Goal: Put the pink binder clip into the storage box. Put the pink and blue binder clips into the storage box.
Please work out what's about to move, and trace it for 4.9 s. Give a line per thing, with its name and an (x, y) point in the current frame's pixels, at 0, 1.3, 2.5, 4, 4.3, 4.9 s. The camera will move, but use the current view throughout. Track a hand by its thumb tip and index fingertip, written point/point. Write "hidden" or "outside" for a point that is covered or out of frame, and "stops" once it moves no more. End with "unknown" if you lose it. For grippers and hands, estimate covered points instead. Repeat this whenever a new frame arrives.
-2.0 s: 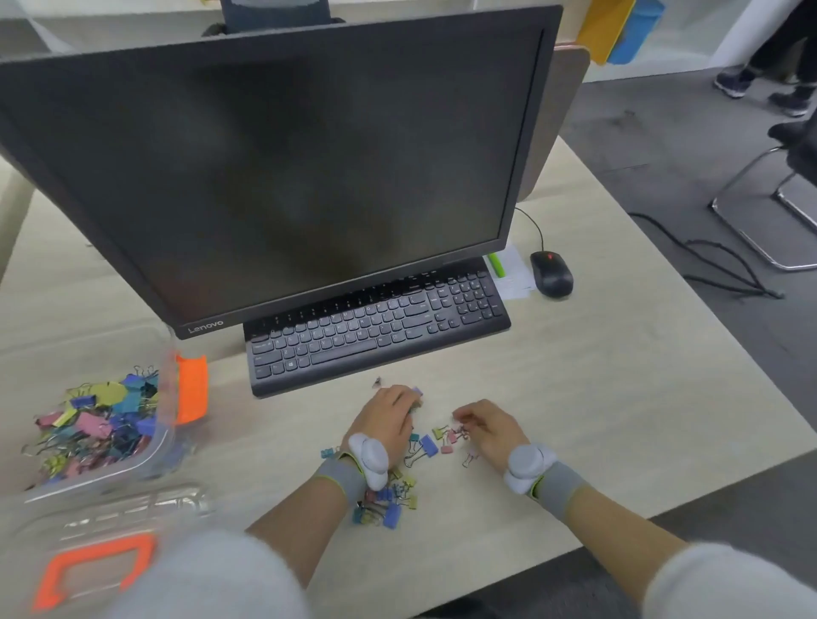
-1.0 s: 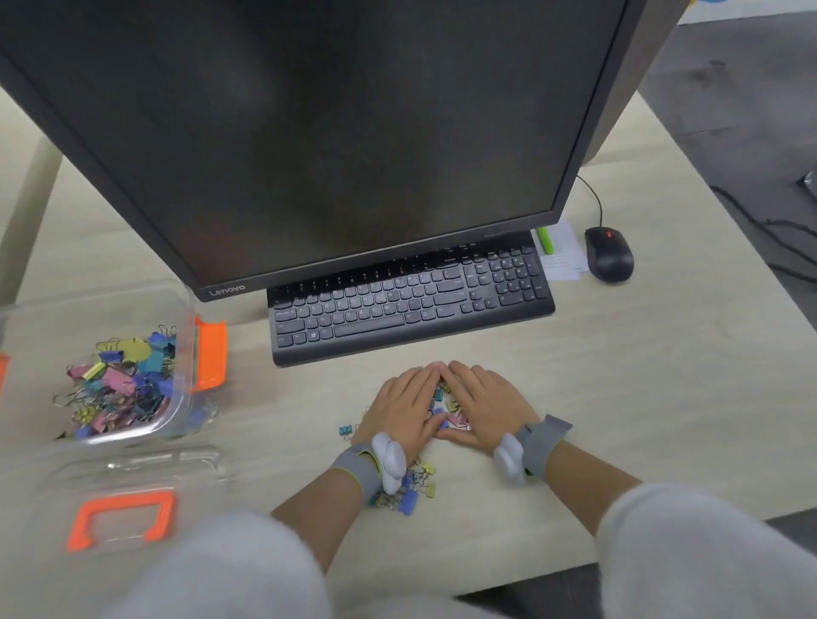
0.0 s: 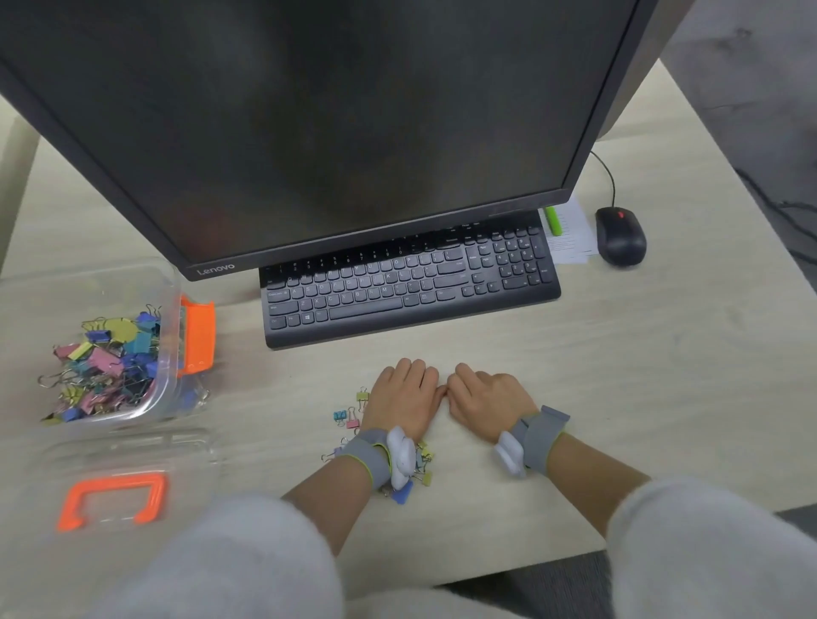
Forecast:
handful of mostly pink binder clips: (443, 397) (398, 362) (31, 393) hidden hidden hidden
handful of pink and blue binder clips: (411, 462) (411, 462) (411, 462) (411, 462) (389, 443) (394, 412)
left hand: (439, 384)/(420, 396) (376, 333)/(370, 350) outside/(5, 327) (374, 371)/(371, 350) (395, 412)/(394, 374) (388, 410)/(391, 385)
right hand: (457, 385)/(467, 394) (416, 338)/(415, 356) outside/(5, 364) (420, 363)/(426, 352) (398, 471)/(406, 381) (401, 420)/(411, 399)

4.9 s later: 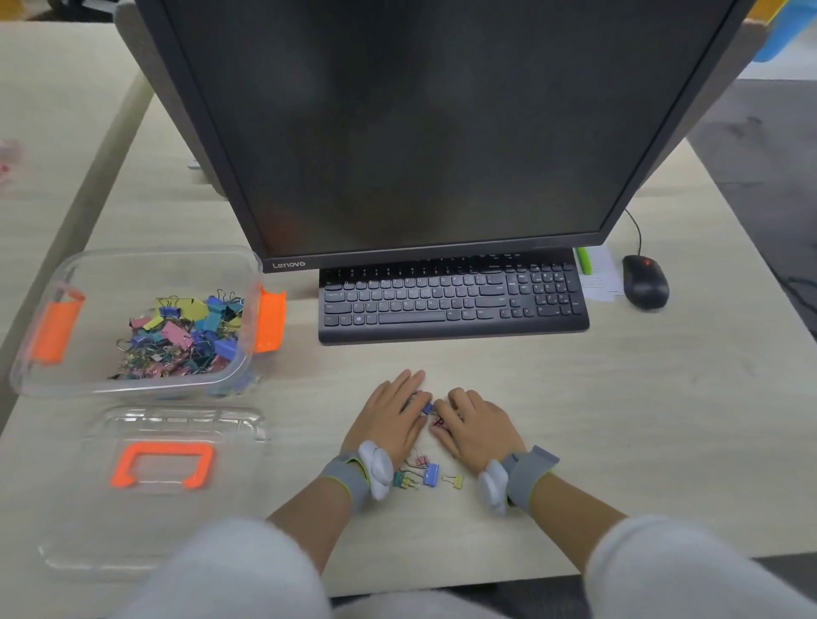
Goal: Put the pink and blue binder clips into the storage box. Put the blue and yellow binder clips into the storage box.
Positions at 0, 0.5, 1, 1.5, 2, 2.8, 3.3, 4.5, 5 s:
handful of pink and blue binder clips: (430, 413) (431, 405) (436, 396) (425, 377) (390, 331) (114, 310) (131, 342) hidden hidden
left hand: (424, 411)/(426, 390) (426, 397)/(421, 394) (435, 383)/(419, 380) (409, 349)/(401, 365) (382, 295)/(391, 308) (94, 261)/(109, 273) (92, 278)/(132, 299) (389, 375)/(388, 365) (418, 452)/(408, 392)
right hand: (435, 423)/(445, 405) (441, 415)/(450, 409) (441, 394)/(447, 389) (447, 371)/(433, 380) (395, 309)/(384, 322) (122, 264)/(113, 296) (126, 267)/(119, 319) (438, 389)/(449, 371) (408, 458)/(428, 386)

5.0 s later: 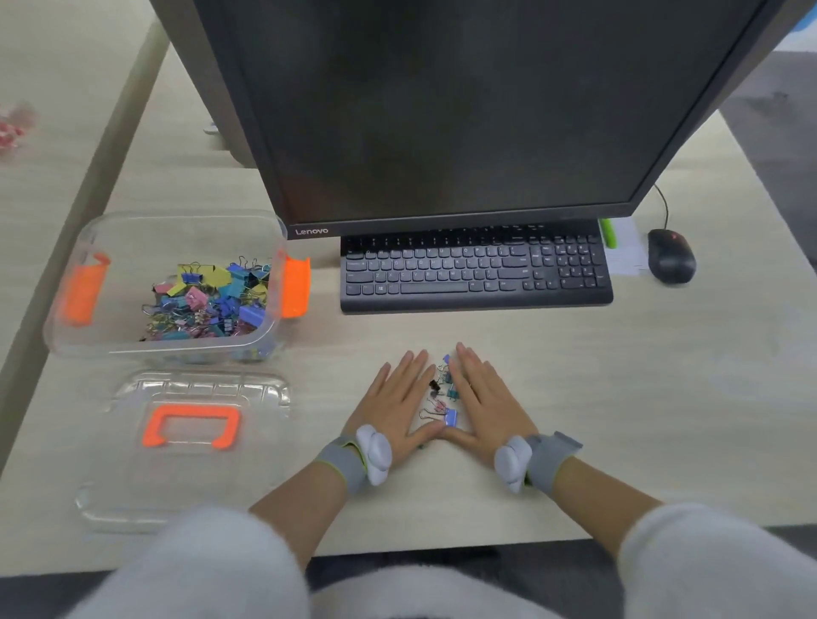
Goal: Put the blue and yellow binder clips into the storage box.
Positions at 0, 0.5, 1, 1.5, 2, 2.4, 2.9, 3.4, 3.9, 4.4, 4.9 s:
handful of blue and assorted binder clips: (442, 393) (442, 392) (436, 386) (434, 387) (429, 375) (468, 360) (488, 360) (508, 377) (468, 396) (451, 391) (328, 267)
left hand: (442, 420)/(432, 362) (439, 387)/(437, 349) (418, 387)/(415, 379) (426, 378)/(412, 387) (413, 373)/(402, 385) (411, 373)/(405, 368) (397, 336)/(406, 339) (373, 325)/(361, 343) (385, 387)/(351, 372) (384, 379)/(378, 383) (303, 245)/(306, 255)
right hand: (433, 425)/(452, 356) (428, 409)/(443, 354) (437, 395)/(446, 372) (438, 386)/(451, 381) (436, 352)/(456, 380) (460, 340)/(466, 360) (489, 344)/(476, 344) (488, 365)/(476, 345) (441, 405)/(461, 396) (441, 384)/(436, 398) (323, 250)/(317, 252)

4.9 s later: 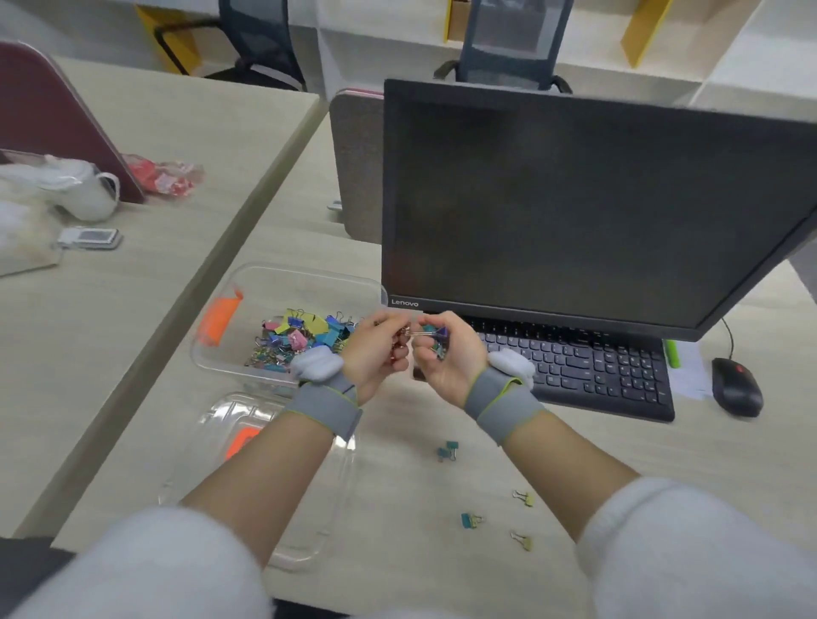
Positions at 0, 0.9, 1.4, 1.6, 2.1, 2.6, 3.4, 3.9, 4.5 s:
handful of blue and assorted binder clips: (423, 337) (330, 332) hidden hidden hidden hidden hidden hidden hidden
small bunch of blue and yellow binder clips: (485, 503) (485, 503) (485, 503) (485, 503) (485, 503) (507, 502) (512, 513) (511, 504) (504, 484)
left hand: (408, 316)/(411, 325) (307, 278)/(318, 301) (384, 267)/(393, 283) (422, 288)/(427, 295) (438, 395)/(441, 392) (464, 462)/(468, 460) (488, 508)/(475, 495) (489, 486)/(487, 499) (462, 448)/(471, 454)
right hand: (423, 323)/(422, 324) (345, 276)/(341, 302) (410, 291)/(391, 305) (445, 308)/(428, 317) (540, 406)/(529, 408) (525, 470)/(506, 462) (507, 533)/(509, 479) (517, 515)/(527, 508) (544, 486)/(530, 498)

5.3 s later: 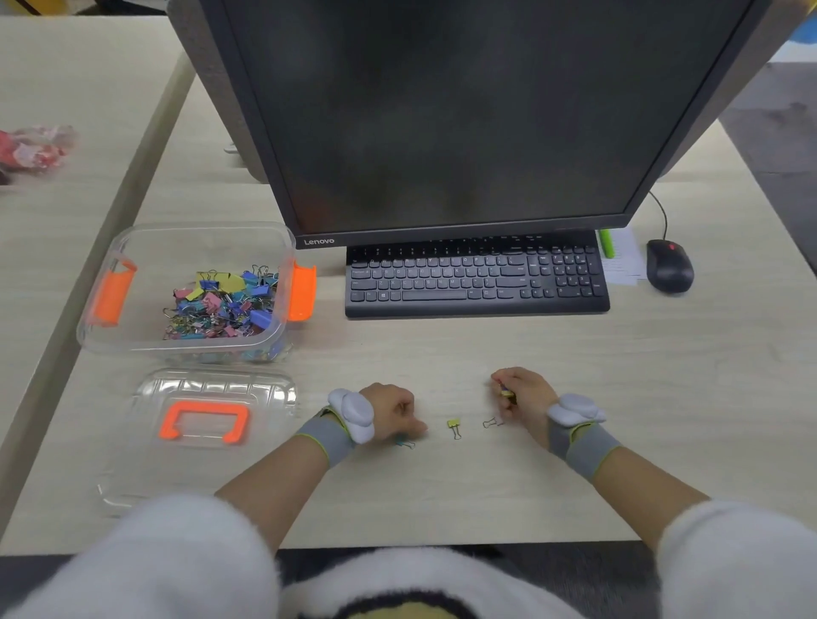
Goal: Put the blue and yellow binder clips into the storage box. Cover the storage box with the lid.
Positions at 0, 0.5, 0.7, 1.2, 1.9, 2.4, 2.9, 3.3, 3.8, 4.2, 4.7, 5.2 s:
small bunch of blue and yellow binder clips: (457, 411) (453, 422) (455, 420) (440, 415) (400, 380) (241, 278) (223, 287) (226, 307) hidden hidden hidden hidden
clear lid with orange handle: (199, 438) (199, 438) (199, 438) (199, 438) (199, 438) (199, 438) (199, 438) (199, 438) (199, 438) (208, 445) (184, 420) (171, 319)
left hand: (426, 425)/(402, 424) (409, 439)/(404, 425) (415, 415)/(402, 423) (425, 392)/(409, 414) (389, 354)/(379, 375) (241, 272)/(244, 277) (220, 251)/(240, 288) (202, 255)/(225, 283) (162, 380)/(162, 397) (147, 446)/(122, 418) (69, 396)/(72, 414) (62, 297)/(68, 320)
right hand: (501, 379)/(495, 380) (490, 418)/(502, 409) (493, 413)/(511, 409) (458, 428)/(458, 406) (410, 389)/(417, 389) (249, 275)/(248, 288) (222, 275)/(222, 295) (214, 275)/(224, 290) (232, 428)/(225, 428) (281, 430)/(289, 394) (270, 419)/(273, 389) (251, 302)/(273, 322)

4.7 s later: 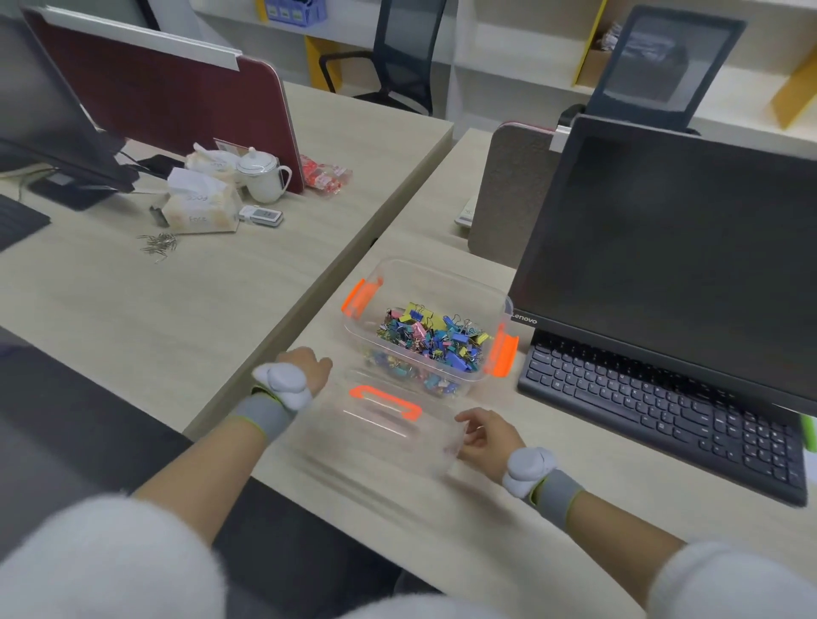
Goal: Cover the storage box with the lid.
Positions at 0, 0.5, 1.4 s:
clear lid with orange handle: (383, 415) (419, 335) (430, 320)
left hand: (321, 358)/(307, 371) (353, 290)/(349, 306) (379, 288)/(349, 287)
right hand: (449, 448)/(454, 424) (483, 348)/(491, 370) (483, 326)/(510, 349)

